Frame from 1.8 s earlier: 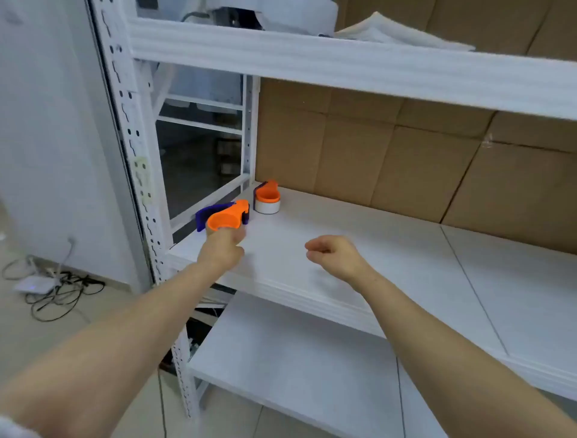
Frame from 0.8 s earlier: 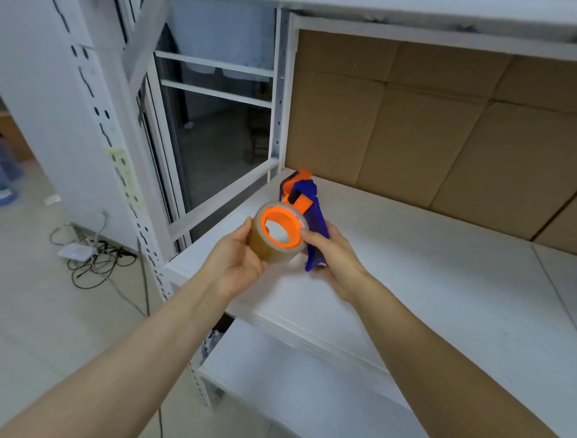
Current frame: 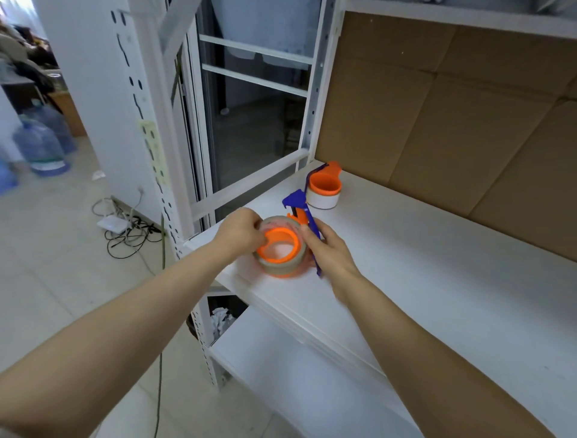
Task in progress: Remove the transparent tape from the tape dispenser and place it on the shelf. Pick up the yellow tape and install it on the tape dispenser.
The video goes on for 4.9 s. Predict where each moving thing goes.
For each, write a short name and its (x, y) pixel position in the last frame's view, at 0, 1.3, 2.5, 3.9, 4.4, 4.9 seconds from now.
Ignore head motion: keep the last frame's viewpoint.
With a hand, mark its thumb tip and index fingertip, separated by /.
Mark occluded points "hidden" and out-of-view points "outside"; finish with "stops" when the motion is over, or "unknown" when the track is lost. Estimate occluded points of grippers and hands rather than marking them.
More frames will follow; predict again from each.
orange and blue tape dispenser: (290, 235) (289, 251) stops
brownish transparent tape roll: (281, 247) (377, 216) hidden hidden hidden hidden
left hand: (261, 240)/(257, 240) (378, 199)/(373, 207) unknown
right hand: (302, 221)/(309, 215) (394, 220)/(386, 218) unknown

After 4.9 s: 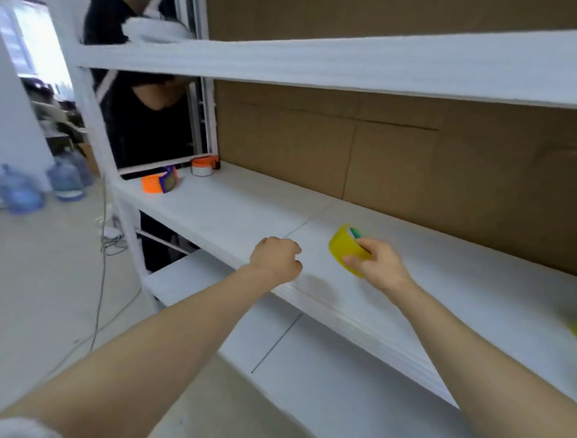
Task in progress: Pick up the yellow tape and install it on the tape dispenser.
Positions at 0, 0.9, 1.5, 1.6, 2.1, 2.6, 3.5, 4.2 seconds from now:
orange and blue tape dispenser: (160, 182) (160, 182) (156, 179) (160, 180) (168, 180) (165, 184) (128, 170) (116, 170)
yellow tape roll with green core: (350, 250) (150, 180) (155, 161) (158, 162) (159, 161) (149, 167) (138, 165) (117, 151)
left hand: (296, 260)/(299, 248) (110, 206)/(115, 201) (146, 188)/(144, 175) (151, 189)/(152, 176) (154, 191)/(172, 181) (152, 194)/(168, 184) (140, 161)/(155, 163) (145, 164)/(154, 154)
right hand: (338, 258)/(341, 248) (154, 191)/(161, 187) (168, 169)/(169, 167) (173, 167)/(176, 166) (178, 165)/(182, 167) (173, 165)/(175, 169) (171, 167)/(154, 172) (130, 153)/(137, 162)

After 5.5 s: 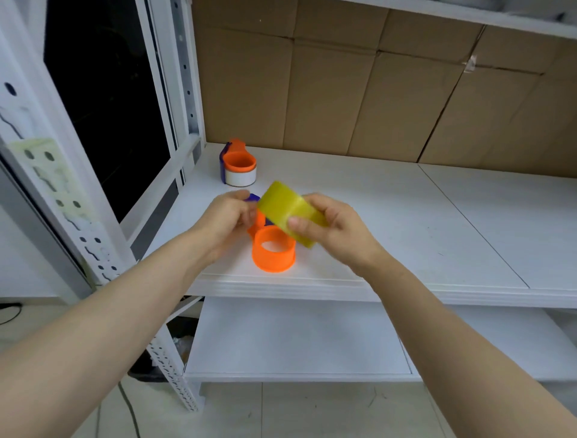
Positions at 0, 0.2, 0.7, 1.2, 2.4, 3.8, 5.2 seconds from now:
orange and blue tape dispenser: (270, 240) (263, 231) (269, 220) (277, 206) (286, 222) (282, 219) (281, 217)
yellow tape roll with green core: (291, 213) (278, 231) (275, 239) (286, 217) (287, 227) (282, 229) (282, 227)
left hand: (249, 220)/(260, 199) (250, 216)/(260, 232) (259, 225)/(262, 236) (255, 207)/(260, 216) (284, 203)/(292, 218) (277, 216)/(279, 225) (281, 220)/(291, 215)
right hand: (286, 220)/(284, 210) (263, 252)/(261, 227) (270, 263)/(268, 231) (282, 219)/(285, 222) (293, 234)/(294, 231) (299, 248)/(295, 242) (289, 237)/(273, 222)

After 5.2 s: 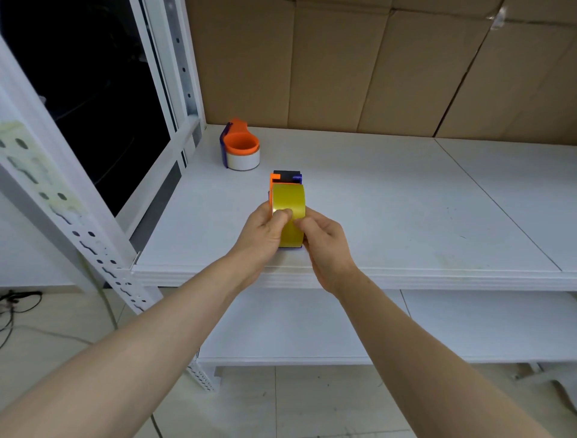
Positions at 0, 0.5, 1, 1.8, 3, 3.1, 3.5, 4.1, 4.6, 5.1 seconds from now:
left hand: (287, 206)/(298, 200) (295, 216)/(299, 209) (298, 209)/(297, 212) (297, 211)/(298, 216) (278, 203)/(290, 216) (277, 205)/(288, 214) (277, 209)/(286, 210) (290, 218)/(301, 199) (294, 200)/(298, 206) (290, 202)/(289, 215)
right hand: (297, 224)/(278, 209) (292, 227)/(281, 209) (287, 239)/(285, 213) (287, 244)/(290, 212) (285, 234)/(295, 206) (284, 236)/(294, 207) (287, 231)/(294, 208) (284, 193)/(278, 186) (292, 177)/(289, 172) (297, 158)/(293, 158)

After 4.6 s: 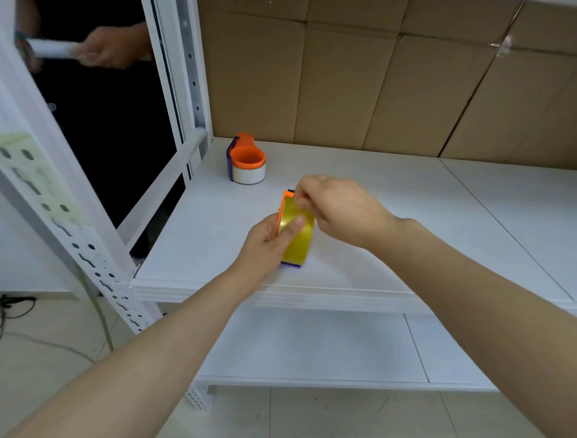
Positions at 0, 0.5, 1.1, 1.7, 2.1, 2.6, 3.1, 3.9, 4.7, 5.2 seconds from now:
orange and blue tape dispenser: (294, 223) (291, 217) (281, 219) (275, 215) (267, 228) (258, 229) (256, 222) stops
yellow tape roll with green core: (296, 231) (290, 229) (276, 234) (265, 229) (255, 244) (238, 254) (237, 250) (239, 245) stops
left hand: (301, 219)/(304, 224) (296, 220)/(295, 233) (287, 235)/(283, 239) (276, 227)/(274, 229) (267, 231)/(255, 251) (260, 230)/(257, 241) (246, 206)/(241, 227) (250, 204)/(230, 242) (248, 199)/(235, 236) (251, 202)/(230, 240)
right hand: (299, 196)/(296, 190) (305, 177)/(302, 176) (293, 184)/(289, 184) (302, 163)/(297, 163) (300, 166)/(298, 168) (280, 168)/(278, 170) (277, 157)/(273, 162) (273, 192)/(288, 180) (282, 194)/(288, 185) (276, 181)/(280, 180)

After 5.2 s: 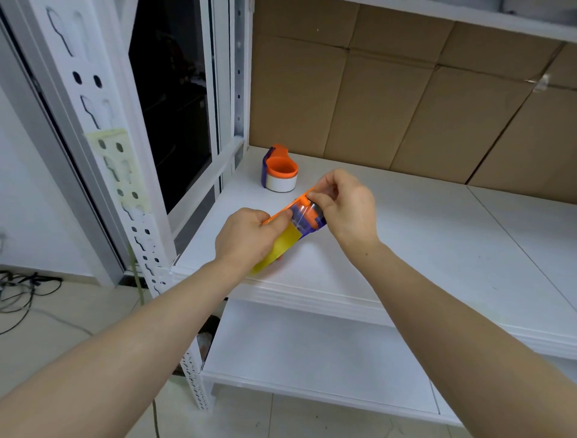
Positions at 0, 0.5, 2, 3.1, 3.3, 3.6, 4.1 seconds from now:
left hand: (290, 207)/(266, 240) (306, 214)/(274, 239) (300, 236)/(289, 240) (294, 220)/(278, 238) (292, 219)/(272, 240) (284, 223)/(267, 243) (280, 223)/(268, 245)
right hand: (315, 191)/(318, 190) (324, 211)/(320, 185) (343, 184)/(337, 183) (346, 166)/(342, 166) (341, 171)/(340, 171) (324, 184)/(326, 182) (318, 197)/(308, 192)

